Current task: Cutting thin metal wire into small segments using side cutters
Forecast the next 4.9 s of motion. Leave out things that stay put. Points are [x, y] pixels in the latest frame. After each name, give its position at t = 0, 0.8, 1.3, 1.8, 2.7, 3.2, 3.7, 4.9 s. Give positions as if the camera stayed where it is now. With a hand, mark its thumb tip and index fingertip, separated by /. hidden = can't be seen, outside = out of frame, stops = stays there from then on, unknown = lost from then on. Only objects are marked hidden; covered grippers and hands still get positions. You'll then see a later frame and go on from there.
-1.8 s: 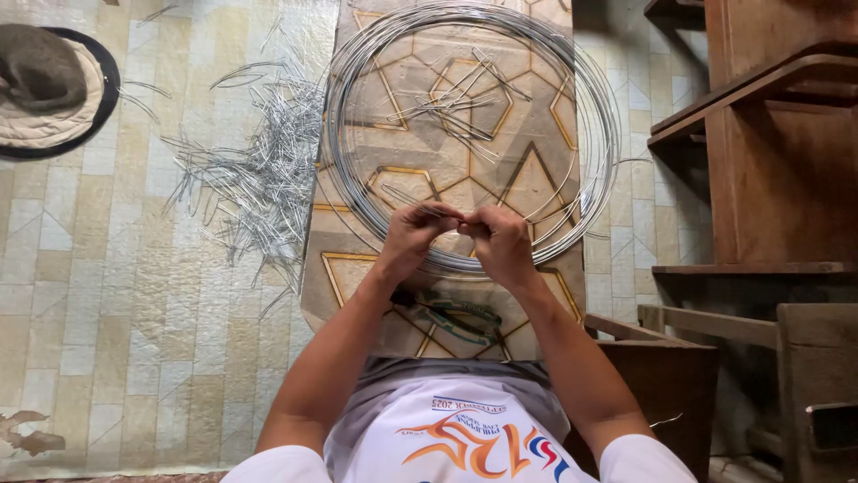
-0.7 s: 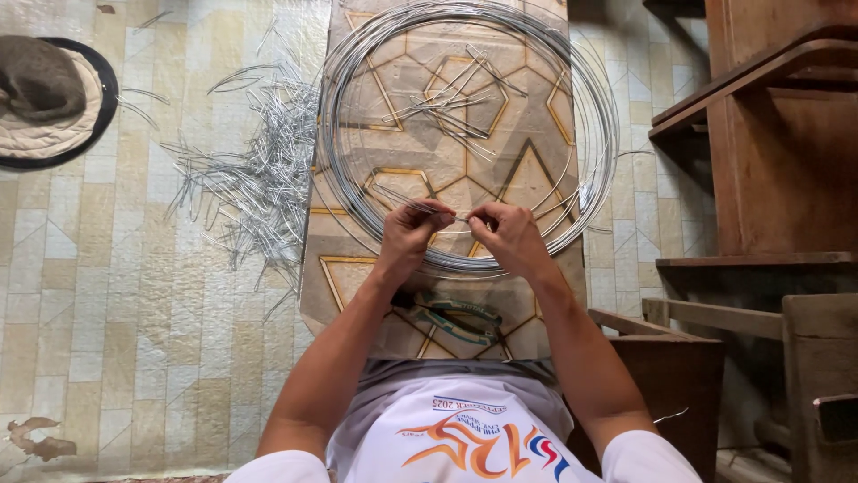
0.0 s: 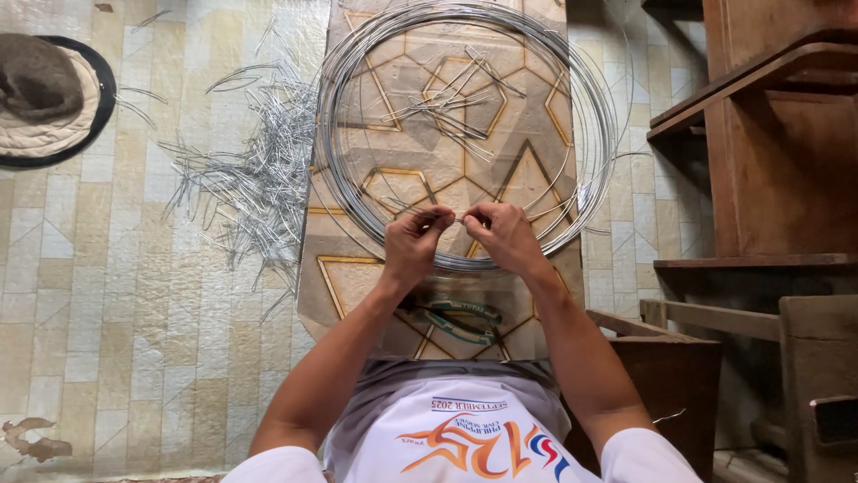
small bunch of short wire pieces: [424, 215] [425, 196] [454, 188] stops
left hand: [452, 217]/[450, 211] [442, 197]/[445, 187] [439, 196]/[444, 192] [467, 231]/[470, 226] [463, 228]/[464, 234] [466, 233]/[453, 238] stops
right hand: [467, 220]/[460, 220] [464, 239]/[463, 242] [467, 240]/[462, 239] [471, 230]/[474, 218] [454, 231]/[509, 216] [459, 226]/[506, 220] [461, 222]/[499, 218] [467, 225]/[491, 221]

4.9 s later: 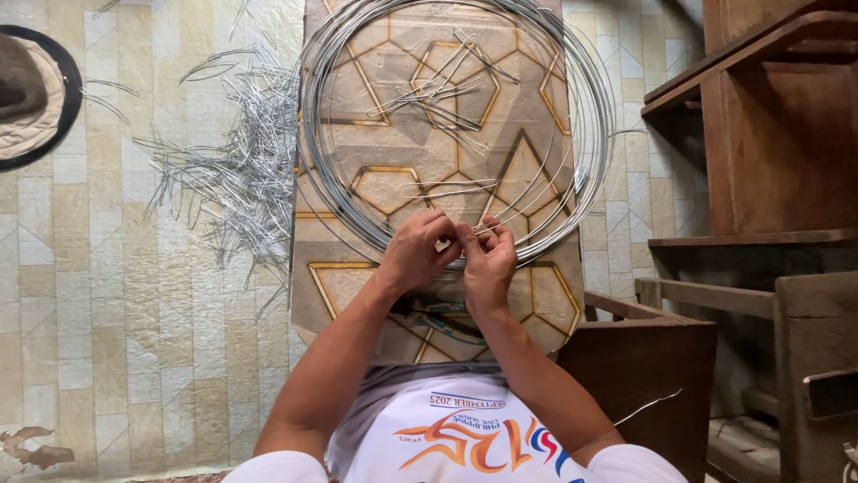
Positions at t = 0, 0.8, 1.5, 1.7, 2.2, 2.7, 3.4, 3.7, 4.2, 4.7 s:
left hand: [462, 241]/[449, 240] [528, 218]/[525, 195] [525, 226]/[521, 215] [528, 225]/[522, 214] [532, 221]/[526, 214] [525, 219]/[518, 216] [466, 247]/[469, 239] [452, 248]/[444, 247] [434, 242]/[435, 242] [411, 254]/[421, 251]
right hand: [461, 225]/[486, 219] [475, 230]/[491, 225] [528, 251]/[536, 243] [538, 274]/[545, 265] [494, 231]/[499, 223] [487, 234]/[488, 226] [494, 240]/[493, 233] [488, 247]/[485, 246] [480, 247]/[481, 250] [468, 250]/[471, 254]

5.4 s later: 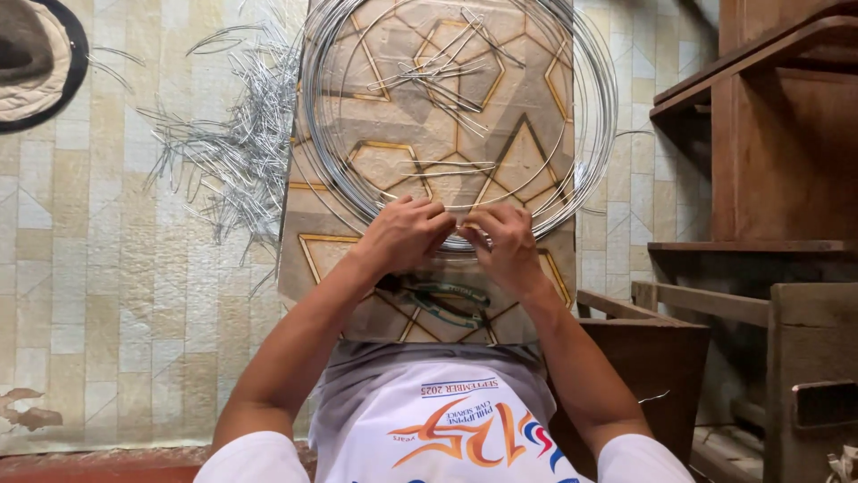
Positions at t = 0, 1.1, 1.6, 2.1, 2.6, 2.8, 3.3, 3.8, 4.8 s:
green-handled side cutters: [437, 297] [505, 283] [495, 269] [494, 267] [497, 260] [496, 257] [493, 255] [495, 254] [473, 295]
right hand: [461, 231]/[463, 223] [513, 291]/[497, 301] [505, 278]/[499, 292] [493, 281]/[492, 281] [488, 276]/[492, 273] [466, 290]/[495, 278] [476, 274]/[496, 285] [476, 273]/[495, 284] [466, 321]/[479, 274]

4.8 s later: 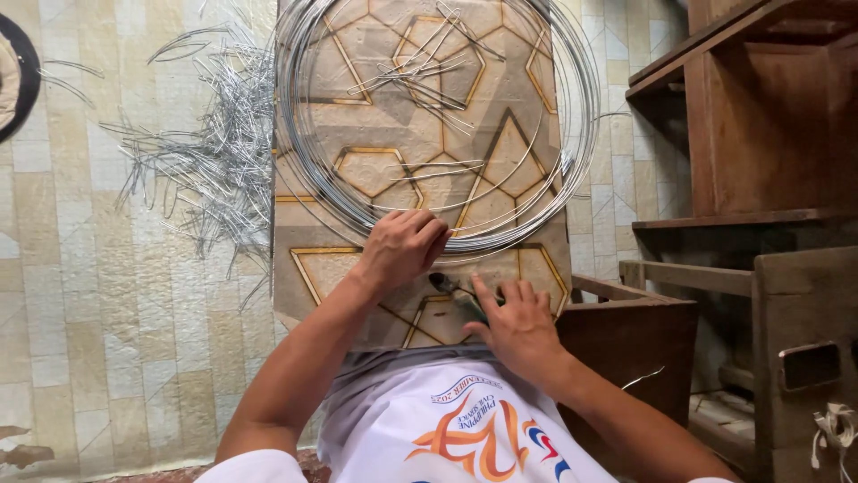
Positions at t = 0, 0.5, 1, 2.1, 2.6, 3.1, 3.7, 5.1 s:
coil of silver wire: [437, 107] [438, 108] [447, 113] stops
small bunch of short wire pieces: [440, 169] [440, 169] [440, 169] [440, 169] [451, 164] [447, 163] [461, 121] hidden
left hand: [446, 230]/[441, 233] [441, 229]/[439, 228] [453, 236]/[456, 234] [456, 136]/[459, 136] [479, 171]/[472, 157] [468, 180]/[467, 176] [464, 166]/[477, 158] [429, 218]/[423, 193]
right hand: [465, 326]/[474, 278] [472, 224]/[469, 223] [468, 231]/[468, 229] [475, 243]/[475, 236] [472, 241]/[476, 236] [473, 240]/[474, 233] [472, 239]/[473, 232] [472, 224]/[470, 213]

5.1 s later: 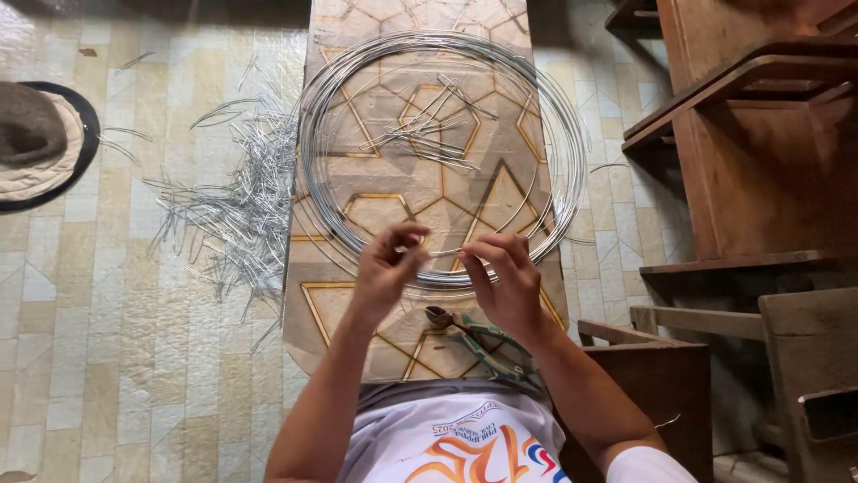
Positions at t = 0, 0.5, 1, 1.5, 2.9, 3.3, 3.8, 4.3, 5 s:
coil of silver wire: [442, 158] [442, 161] [447, 159] [448, 159] [453, 141] [442, 134] [428, 140] [434, 140] [444, 145]
left hand: [429, 253]/[424, 231] [413, 253]/[424, 256] [411, 273]/[418, 273] [451, 255]/[457, 249] [358, 231]/[366, 227] [350, 226]/[356, 224] [351, 222]/[355, 219] [378, 176]/[408, 178] [391, 194]/[402, 187]
right hand: [465, 254]/[461, 244] [580, 178]/[603, 171] [571, 167]/[573, 174] [563, 164]/[564, 176] [567, 209]/[546, 221] [513, 220]/[520, 234] [513, 267]/[514, 277] [459, 215]/[451, 206] [461, 219]/[457, 215]

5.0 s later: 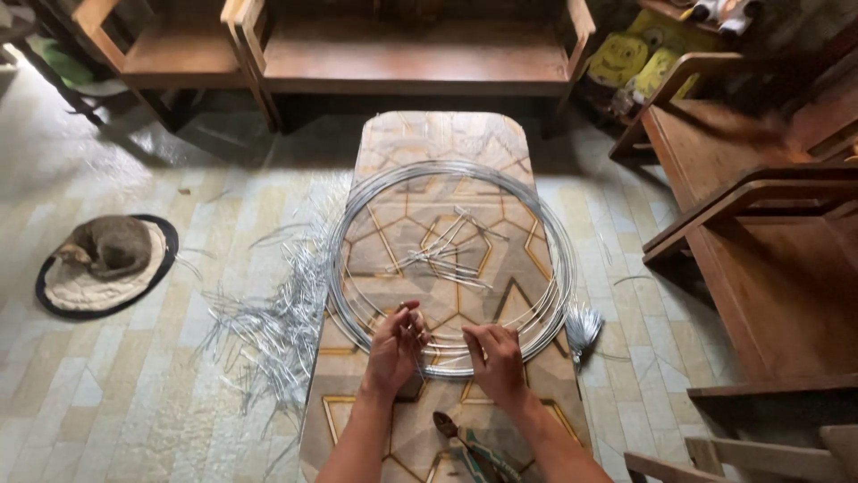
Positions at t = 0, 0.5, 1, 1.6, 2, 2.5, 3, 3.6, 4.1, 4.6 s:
left hand: [405, 310]/[415, 304] [409, 313]/[414, 302] [413, 314]/[417, 304] [409, 315]/[408, 311] [413, 316]/[409, 309] [417, 313]/[412, 307] [430, 318]/[424, 312] [439, 331]/[435, 321] [440, 328]/[438, 320] [428, 323]/[426, 316]
right hand: [467, 335]/[463, 331] [462, 342]/[463, 336] [457, 343]/[463, 343] [458, 338]/[464, 332] [458, 340]/[465, 330] [457, 337]/[474, 325] [461, 342]/[470, 343] [460, 335]/[459, 332] [459, 336]/[458, 330] [452, 337]/[473, 310]

